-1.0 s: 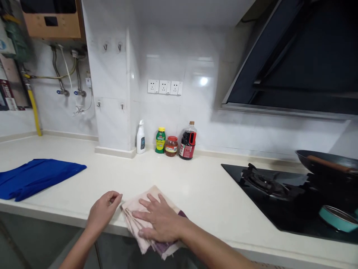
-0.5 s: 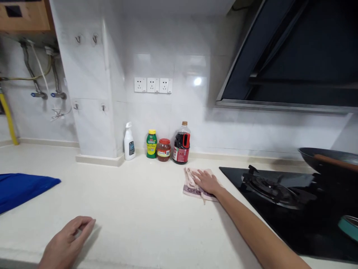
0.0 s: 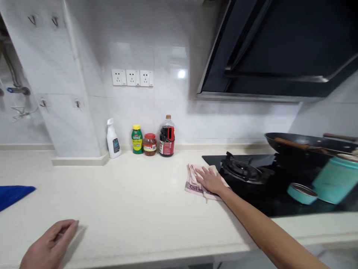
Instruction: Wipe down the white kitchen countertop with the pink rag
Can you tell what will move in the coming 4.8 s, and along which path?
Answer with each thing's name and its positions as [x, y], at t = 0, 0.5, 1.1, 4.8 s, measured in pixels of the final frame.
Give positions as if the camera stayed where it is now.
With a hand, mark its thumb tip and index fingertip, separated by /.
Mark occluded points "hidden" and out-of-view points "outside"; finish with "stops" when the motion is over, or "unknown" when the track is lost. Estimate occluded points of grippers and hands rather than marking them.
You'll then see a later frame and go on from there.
pink rag: [204, 183] [236, 235] [115, 251] [206, 164]
left hand: [74, 225]/[73, 227] [77, 222]/[78, 225] [81, 220]/[82, 216] unknown
right hand: [196, 177]/[196, 170] [226, 226]/[220, 206] outside/[90, 253] [200, 164]/[203, 157]

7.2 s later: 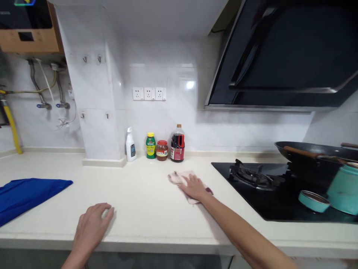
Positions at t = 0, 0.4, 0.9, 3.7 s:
pink rag: [189, 186] [149, 235] [262, 234] [169, 244]
right hand: [180, 183]/[182, 176] [149, 258]/[142, 228] [269, 243]/[259, 226] outside/[165, 226]

